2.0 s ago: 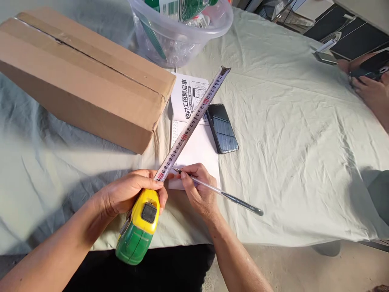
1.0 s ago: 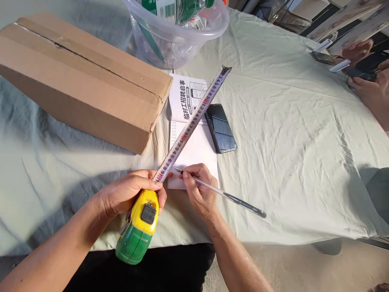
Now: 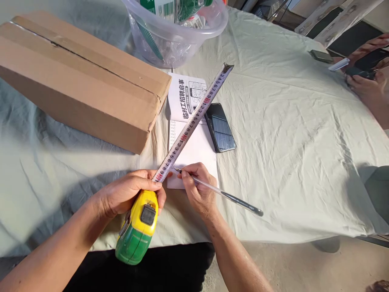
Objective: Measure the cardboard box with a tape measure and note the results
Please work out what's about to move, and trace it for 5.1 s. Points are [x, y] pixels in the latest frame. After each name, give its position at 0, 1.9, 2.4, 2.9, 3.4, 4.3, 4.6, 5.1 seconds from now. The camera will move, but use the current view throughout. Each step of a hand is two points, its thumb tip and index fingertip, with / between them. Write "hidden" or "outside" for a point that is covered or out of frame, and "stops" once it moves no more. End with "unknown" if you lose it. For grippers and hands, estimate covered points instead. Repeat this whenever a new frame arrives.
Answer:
brown cardboard box: [82, 81] [82, 81] [67, 109] [69, 128] [74, 122] [105, 152] [105, 151] [123, 97]
yellow and green tape measure: [138, 226] outside outside outside outside hidden hidden outside
clear pen with black cap: [219, 191] [216, 214] stops
left hand: [162, 187]/[162, 184] [146, 257]/[156, 255] unknown
right hand: [186, 172]/[183, 176] [148, 171]/[180, 116] [122, 157]/[163, 97] [132, 154]/[154, 107] [130, 161]/[157, 102] [163, 175]/[171, 104] [165, 175]/[171, 105] [176, 140]/[188, 93]

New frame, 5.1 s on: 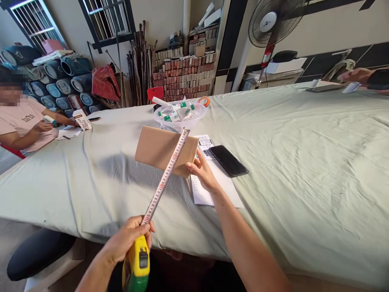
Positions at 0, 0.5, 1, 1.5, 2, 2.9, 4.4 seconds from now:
brown cardboard box: [166, 151] [165, 147] [151, 158] [145, 155] stops
yellow and green tape measure: [137, 264] [145, 269] [136, 273] [173, 244] [178, 230] [178, 227] [178, 227]
clear pen with black cap: [205, 184] [205, 184] [205, 184] [216, 197] [243, 191] [229, 202] [231, 203]
left hand: [152, 223]/[151, 230] [155, 227]/[157, 235] [147, 236]/[148, 244] [185, 208]/[193, 204] [191, 200]/[198, 200] [191, 199]/[195, 200] [191, 199]/[198, 198]
right hand: [187, 162]/[193, 145] [191, 159]/[193, 145] [166, 180]/[178, 151] [218, 177]/[204, 173] [215, 186]/[213, 184] [204, 195]/[206, 197] [206, 195]/[208, 198]

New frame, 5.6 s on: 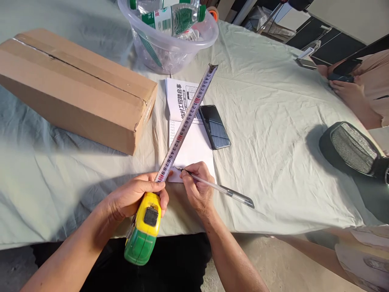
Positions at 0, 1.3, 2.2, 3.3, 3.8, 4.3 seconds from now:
brown cardboard box: [77, 90] [77, 90] [79, 132] [97, 126] [97, 152] [98, 142]
yellow and green tape measure: [144, 228] outside outside outside hidden outside
clear pen with black cap: [215, 186] [197, 160] stops
left hand: [166, 185]/[169, 182] [132, 250]/[138, 257] [62, 276]/[75, 273] [60, 287]/[74, 273] outside outside
right hand: [186, 171]/[187, 176] [130, 163]/[168, 107] [139, 154]/[155, 106] [151, 160]/[163, 105] [171, 178]/[167, 114] [167, 172]/[172, 109]

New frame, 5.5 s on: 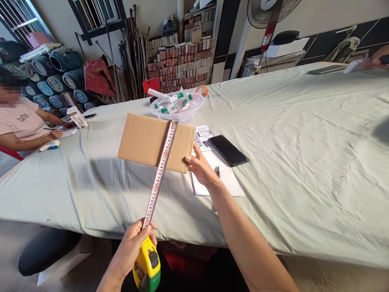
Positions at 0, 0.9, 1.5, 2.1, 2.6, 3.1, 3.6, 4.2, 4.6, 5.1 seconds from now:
brown cardboard box: [157, 143] [145, 144] stops
yellow and green tape measure: [146, 265] [166, 240] [176, 213] stops
clear pen with black cap: [218, 174] [218, 174] [251, 183] [223, 188] [222, 187] [222, 187] [223, 187] stops
left hand: [153, 223]/[156, 229] [177, 205]/[181, 206] [191, 189]/[199, 191] [190, 189]/[192, 190] [191, 190]/[194, 191] [191, 189]/[192, 190] [192, 188]/[195, 191] [192, 188]/[197, 192] stops
right hand: [185, 157]/[188, 138] [217, 162]/[206, 159] [220, 178]/[218, 177] [207, 187]/[205, 189] stops

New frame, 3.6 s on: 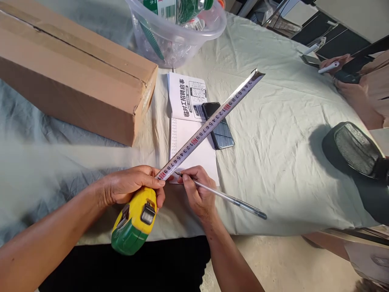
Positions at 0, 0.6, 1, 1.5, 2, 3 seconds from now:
right hand: [186, 175]/[182, 178] [185, 176]/[181, 179] [186, 174]/[182, 178] [188, 175]/[184, 179] [188, 175]/[184, 180] [198, 170]/[195, 166]

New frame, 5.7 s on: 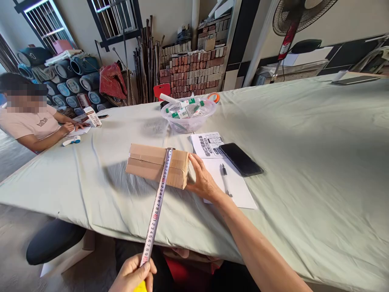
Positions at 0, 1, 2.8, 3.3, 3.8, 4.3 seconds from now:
brown cardboard box: [157, 165] [167, 170] [167, 152] [163, 151] stops
yellow and green tape measure: hidden [76, 216] hidden hidden hidden [177, 235]
right hand: [184, 181]/[188, 155] [197, 185]/[194, 153] [201, 168]/[205, 146] [196, 174]/[203, 145] [197, 166]/[196, 154] [231, 175]/[220, 173]

